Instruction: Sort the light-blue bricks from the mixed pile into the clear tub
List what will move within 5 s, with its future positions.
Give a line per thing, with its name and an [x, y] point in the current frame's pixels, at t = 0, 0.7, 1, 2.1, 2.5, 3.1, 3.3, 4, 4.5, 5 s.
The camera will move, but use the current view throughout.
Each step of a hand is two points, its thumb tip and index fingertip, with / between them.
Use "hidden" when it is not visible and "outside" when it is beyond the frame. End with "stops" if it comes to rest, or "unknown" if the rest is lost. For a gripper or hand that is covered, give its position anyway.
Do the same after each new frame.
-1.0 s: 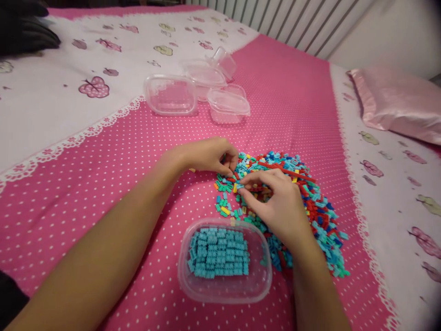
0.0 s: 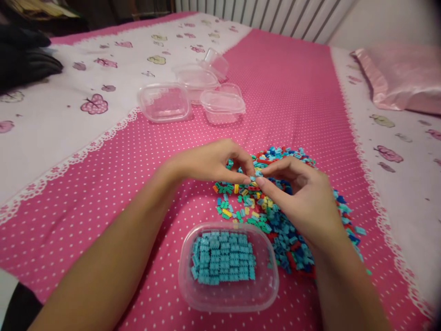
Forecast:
small light-blue brick: [252, 179] [217, 200] hidden hidden hidden hidden hidden hidden hidden hidden
small light-blue brick: [259, 175] [258, 166] hidden hidden hidden [236, 210] [240, 229] hidden hidden hidden
left hand: [251, 183]/[252, 183] [225, 200]/[216, 197] [212, 261]/[219, 248] [243, 250]/[245, 268] [242, 251]/[242, 268] [223, 233]/[239, 216] [238, 232]/[236, 227] [207, 264]/[212, 277] [204, 259]/[208, 266] [198, 262]/[203, 272]
right hand: [257, 177]/[261, 175] [259, 168]/[257, 171] [253, 172]/[251, 174] [257, 170]/[255, 172] [256, 170]/[254, 172] [241, 210]/[241, 215] [239, 228]/[240, 238] [289, 188]/[282, 184] [293, 181]/[290, 177] [285, 196]/[283, 200]

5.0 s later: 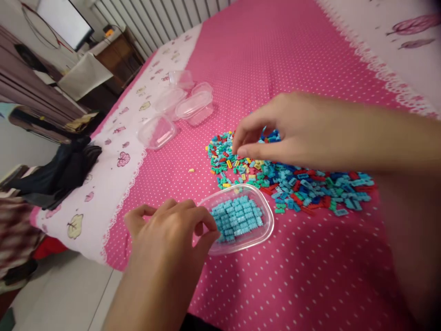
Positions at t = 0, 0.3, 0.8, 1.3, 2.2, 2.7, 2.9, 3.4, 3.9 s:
left hand: [206, 226]/[211, 232] [190, 177]/[187, 184] [213, 163]/[214, 159] [219, 163]/[219, 159] [212, 160]/[215, 160] [217, 161]/[216, 161] [213, 162]/[214, 161] [205, 159]/[209, 154] [189, 176]/[183, 170]
right hand: [239, 152]/[237, 155] [229, 177]/[219, 173] [228, 160]/[220, 164] [229, 150]/[221, 154] [233, 146]/[225, 149] [232, 149]/[223, 153] [233, 149]/[224, 151] [225, 152]/[216, 154] [202, 170]/[193, 163]

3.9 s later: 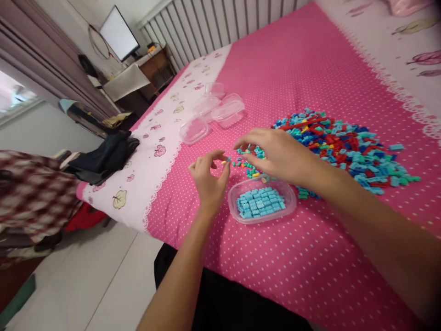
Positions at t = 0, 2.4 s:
left hand: [228, 159]/[224, 154] [257, 212]/[255, 215]
right hand: [242, 153]/[234, 148] [252, 194]/[253, 209]

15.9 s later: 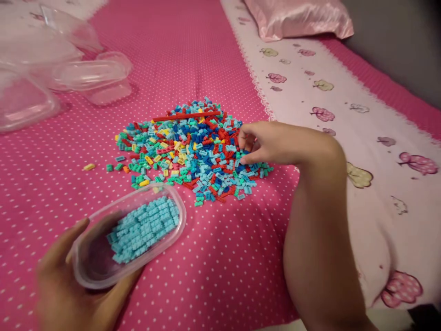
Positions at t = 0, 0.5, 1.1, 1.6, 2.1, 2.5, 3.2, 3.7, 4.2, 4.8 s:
clear plastic tub of light-blue bricks: hidden hidden [146, 217] [151, 216] [158, 216] [151, 222] [150, 222] [155, 219] [161, 216] [150, 219]
right hand: [246, 164]/[246, 151] [243, 164]/[241, 156] [242, 163]/[243, 161] [239, 164]/[240, 165] [215, 178]/[215, 174] [176, 212]/[167, 224] [181, 207]/[178, 219] [182, 205]/[175, 217] [194, 122]/[196, 125] [145, 213]/[146, 207]

